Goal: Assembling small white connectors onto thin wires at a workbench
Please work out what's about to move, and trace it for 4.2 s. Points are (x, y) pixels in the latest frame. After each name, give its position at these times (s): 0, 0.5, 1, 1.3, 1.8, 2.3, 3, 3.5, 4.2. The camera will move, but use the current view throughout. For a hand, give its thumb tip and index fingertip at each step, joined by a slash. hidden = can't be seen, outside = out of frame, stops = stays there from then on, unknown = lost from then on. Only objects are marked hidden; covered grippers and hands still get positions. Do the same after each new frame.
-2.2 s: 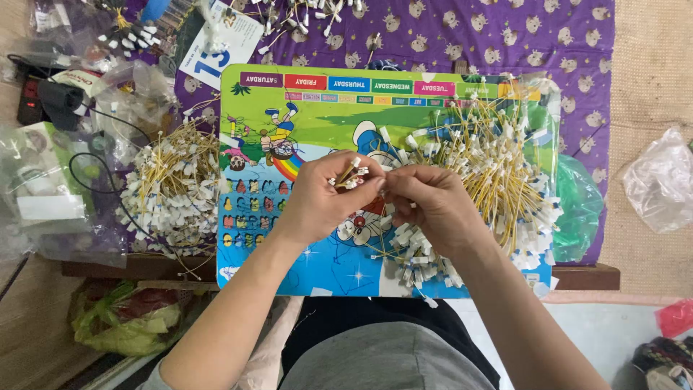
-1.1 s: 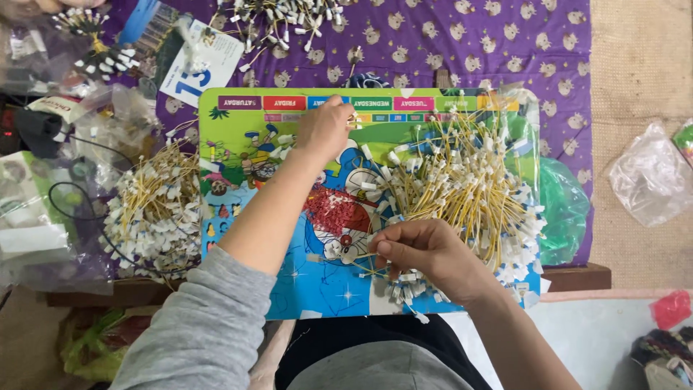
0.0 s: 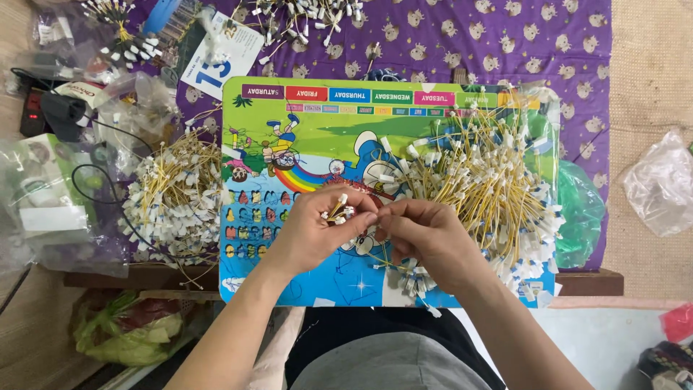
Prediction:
bundle of yellow wires with white connectors: (339, 212) (356, 236) (352, 249) (344, 252) (341, 230) (292, 179) (309, 159) (327, 204) (335, 225)
yellow wire with white connector: (377, 222) (386, 241) (387, 245) (382, 248) (362, 238) hidden hidden (361, 205) (371, 216)
left hand: (375, 220)/(379, 212) (380, 229)/(386, 227) (379, 237)/(388, 236) (374, 236)/(388, 235) (353, 244)/(360, 231) (306, 189)/(300, 180) (312, 167)/(312, 162) (355, 203)/(362, 199) (358, 217)/(373, 211)
right hand: (380, 221)/(373, 222) (386, 233)/(378, 230) (389, 238)/(383, 239) (382, 238)/(377, 243) (368, 236)/(360, 232) (356, 245)/(350, 232) (366, 229)/(359, 229) (363, 208)/(356, 209) (373, 216)/(368, 217)

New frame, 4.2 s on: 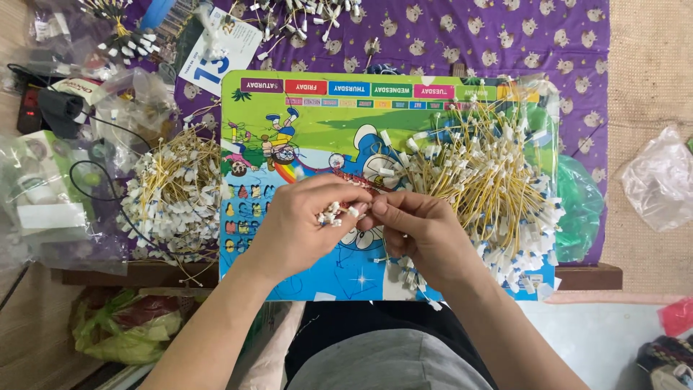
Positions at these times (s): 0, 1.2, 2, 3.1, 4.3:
bundle of yellow wires with white connectors: (336, 214) (266, 171) (304, 186) (344, 232) (342, 213)
yellow wire with white connector: (371, 206) (290, 224) hidden hidden hidden
yellow wire with white connector: hidden hidden (413, 195) (383, 233) (372, 224)
left hand: (358, 206)/(373, 200) (282, 167)/(297, 170) (314, 185)/(307, 184) (375, 222)/(386, 214) (369, 233)/(374, 209)
right hand: (374, 206)/(368, 207) (445, 167)/(448, 161) (433, 185)/(430, 180) (382, 216)/(376, 222) (371, 223)/(368, 230)

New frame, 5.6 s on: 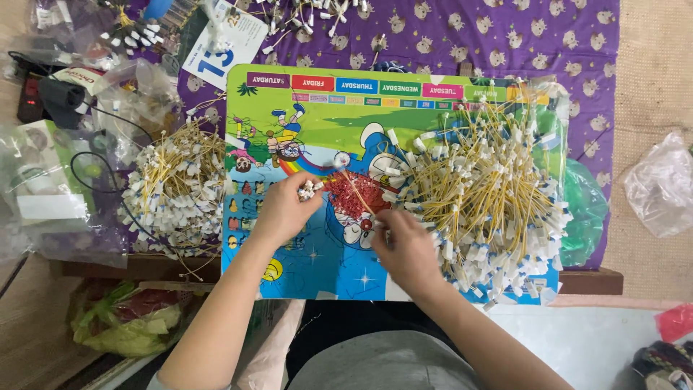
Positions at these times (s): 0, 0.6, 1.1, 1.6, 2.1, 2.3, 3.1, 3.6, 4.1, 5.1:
bundle of yellow wires with white connectors: (309, 191) (369, 216) (369, 227) (360, 233) (364, 214) (369, 220) (320, 162) (312, 159) (359, 223) (361, 240)
yellow wire with white connector: (360, 195) (405, 222) (394, 234) (399, 226) (390, 232) (390, 232) hidden hidden hidden hidden
yellow wire with white connector: hidden hidden hidden hidden hidden hidden (484, 147) (530, 173) (388, 215) (395, 232)
left hand: (317, 200)/(320, 192) (393, 214)/(401, 207) (392, 221)/(402, 209) (399, 221)/(410, 211) (395, 234)/(404, 217) (386, 242)/(399, 227) (319, 170)/(320, 151) (337, 165)/(332, 169) (382, 206)/(385, 199) (385, 227)/(398, 218)
right hand: (379, 228)/(375, 222) (416, 212)/(413, 209) (407, 212)/(396, 217) (405, 215)/(392, 219) (397, 227)/(389, 227) (395, 234)/(386, 230) (495, 142)/(489, 140) (545, 191)/(546, 171) (395, 207)/(387, 206) (401, 222)/(391, 225)

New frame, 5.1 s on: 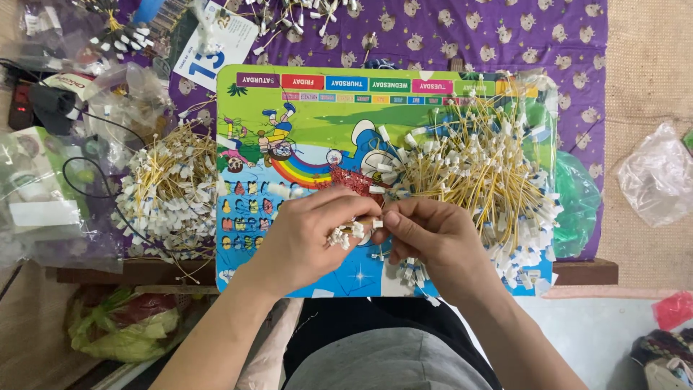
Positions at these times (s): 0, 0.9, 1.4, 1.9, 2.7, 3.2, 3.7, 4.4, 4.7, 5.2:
bundle of yellow wires with white connectors: (345, 234) (292, 195) (299, 182) (318, 170) (342, 221) (322, 206) (278, 187) (320, 220) (329, 230) (340, 226)
yellow wire with white connector: (380, 225) (300, 234) hidden hidden hidden hidden hidden hidden hidden hidden
yellow wire with white connector: hidden hidden (442, 191) (443, 212) (364, 208) (361, 216) (373, 229) (355, 221) (364, 222) (379, 232)
left hand: (369, 221)/(381, 211) (323, 194)/(326, 195) (310, 197)/(306, 196) (317, 176)/(313, 169) (363, 214)/(363, 208) (353, 211)/(360, 205) (282, 191)/(277, 190) (352, 217)/(349, 218) (361, 221)/(364, 223) (369, 222)/(377, 219)
right hand: (386, 216)/(377, 219) (454, 172)/(455, 158) (434, 187)/(440, 190) (456, 209)/(463, 208) (367, 203)/(357, 204) (370, 211)/(364, 212) (390, 236)/(382, 229) (361, 216)/(354, 226) (367, 216)/(359, 221) (381, 223)/(380, 191)

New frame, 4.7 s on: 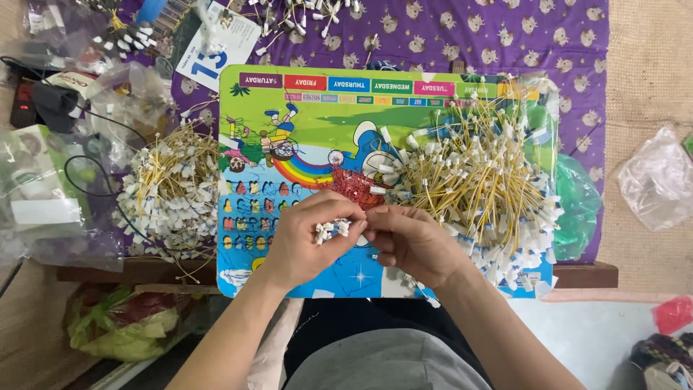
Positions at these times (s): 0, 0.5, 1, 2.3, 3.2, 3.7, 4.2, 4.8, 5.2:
bundle of yellow wires with white connectors: (331, 229) (343, 225) (345, 238) (322, 174) (334, 214) (344, 230) (348, 233) (286, 195) (299, 196)
yellow wire with white connector: (366, 221) (382, 231) (380, 229) hidden hidden hidden hidden hidden hidden
yellow wire with white connector: hidden hidden hidden (449, 203) (371, 214) (374, 222) (376, 223) (298, 226) hidden
left hand: (364, 220)/(367, 222) (371, 221)/(380, 218) (370, 226)/(379, 221) (312, 177)/(312, 173) (364, 213)/(370, 205) (361, 224)/(376, 213) (362, 222)/(379, 214) (310, 193)/(322, 196) (304, 205)/(302, 193)
right hand: (370, 216)/(361, 221) (384, 222)/(383, 191) (381, 221)/(374, 228) (469, 207)/(464, 203) (375, 212)/(364, 208) (376, 214)/(367, 220) (380, 214)/(371, 222) (454, 188)/(455, 183) (444, 188)/(447, 188)

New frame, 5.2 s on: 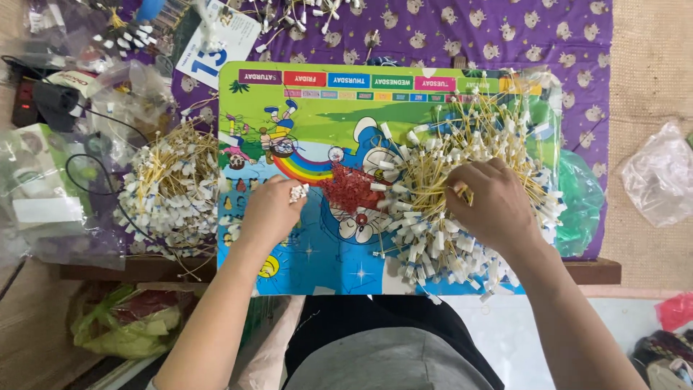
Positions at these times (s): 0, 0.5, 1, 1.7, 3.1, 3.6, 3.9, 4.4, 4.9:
bundle of yellow wires with white connectors: (298, 193) (321, 200) (335, 199) (345, 214) (351, 215) (272, 180) (314, 169) (287, 161) (325, 222)
yellow wire with white connector: (460, 192) (390, 194) (394, 189) (382, 215) (382, 232) (289, 235) hidden hidden hidden
yellow wire with white connector: hidden hidden hidden hidden hidden hidden (500, 143) (503, 186) (365, 214)
left hand: (303, 203)/(301, 190) (328, 207)/(325, 201) (374, 195)/(373, 193) (373, 212)/(385, 202) (387, 236)/(384, 226) (289, 177)/(300, 193) (321, 177)/(313, 160) (303, 169)/(304, 170) (360, 227)/(366, 206)
right hand: (443, 185)/(447, 185) (401, 196)/(395, 192) (404, 176)/(402, 173) (390, 208)/(382, 205) (385, 232)/(379, 232) (510, 143)/(524, 120) (504, 146)/(502, 129) (521, 182)/(525, 172) (357, 219)/(354, 216)

